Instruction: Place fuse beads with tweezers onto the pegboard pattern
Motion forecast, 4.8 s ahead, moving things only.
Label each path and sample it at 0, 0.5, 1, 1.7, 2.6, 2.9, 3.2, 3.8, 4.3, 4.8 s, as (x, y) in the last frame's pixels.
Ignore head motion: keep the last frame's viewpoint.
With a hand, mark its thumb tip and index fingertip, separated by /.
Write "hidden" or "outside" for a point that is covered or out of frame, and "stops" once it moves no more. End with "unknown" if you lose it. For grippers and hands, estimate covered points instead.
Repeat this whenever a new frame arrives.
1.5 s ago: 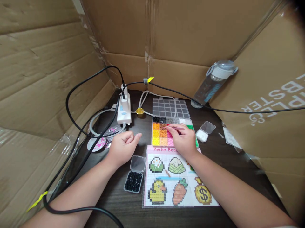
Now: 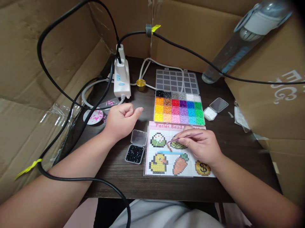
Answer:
pink tweezers: (184, 136) (185, 137) (197, 106) (179, 102) stops
right hand: (178, 139)/(175, 140) (178, 139)/(175, 140) (190, 106)/(186, 108) (173, 100)/(170, 101) (175, 100)/(172, 100) stops

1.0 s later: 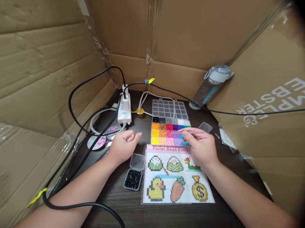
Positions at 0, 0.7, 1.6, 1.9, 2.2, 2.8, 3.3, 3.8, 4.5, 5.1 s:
pink tweezers: (187, 132) (173, 128) (174, 128) (174, 128) (174, 128) (174, 128) (174, 127) (174, 127) (183, 157) (181, 160)
left hand: (139, 134)/(126, 143) (140, 132)/(130, 146) (140, 133)/(128, 146) (140, 133)/(128, 146) (141, 133)/(129, 146) (140, 133)/(128, 145) (141, 133)/(128, 145) (141, 133)/(128, 145) (142, 134)/(130, 147) (142, 134)/(131, 148)
right hand: (182, 132)/(179, 133) (168, 126)/(166, 126) (170, 126)/(168, 126) (169, 126)/(167, 126) (169, 126)/(168, 126) (169, 126)/(168, 126) (168, 126)/(168, 127) (168, 126)/(167, 127) (177, 158)/(175, 158) (176, 162)/(174, 162)

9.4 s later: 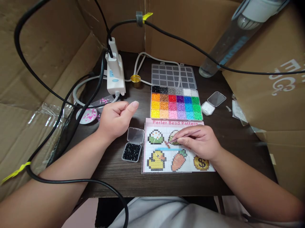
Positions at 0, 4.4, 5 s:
pink tweezers: (184, 136) (216, 105) (215, 106)
right hand: (176, 139)/(173, 141) (214, 99)/(212, 103) (211, 100)/(209, 104)

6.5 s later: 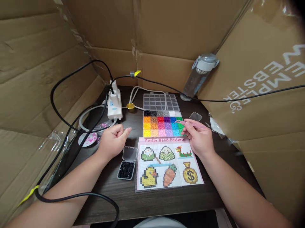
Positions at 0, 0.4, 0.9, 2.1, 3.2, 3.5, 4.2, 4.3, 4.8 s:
pink tweezers: (190, 125) (206, 108) (195, 119) (198, 115) (193, 121) (194, 121) (174, 125) (175, 125) (187, 122)
right hand: (185, 123)/(184, 121) (198, 108)/(198, 105) (188, 118)/(186, 118) (191, 113)/(190, 111) (186, 121)/(188, 119) (193, 119)/(196, 121) (167, 127)/(164, 125) (168, 126)/(166, 124) (180, 121)/(179, 120)

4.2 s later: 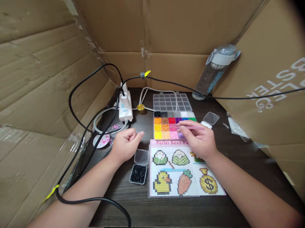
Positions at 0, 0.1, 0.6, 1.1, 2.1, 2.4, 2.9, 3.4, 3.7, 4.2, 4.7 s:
pink tweezers: (189, 126) (189, 126) (204, 122) (217, 120) (212, 120) (200, 121) (175, 127) stops
right hand: (180, 128)/(177, 125) (182, 127)/(179, 124) (195, 121)/(193, 120) (208, 115)/(205, 117) (203, 116)/(204, 113) (192, 119)/(191, 118) (169, 127)/(166, 127) (169, 128)/(166, 128) (168, 128)/(166, 129) (169, 128)/(166, 128) (170, 127)/(168, 126)

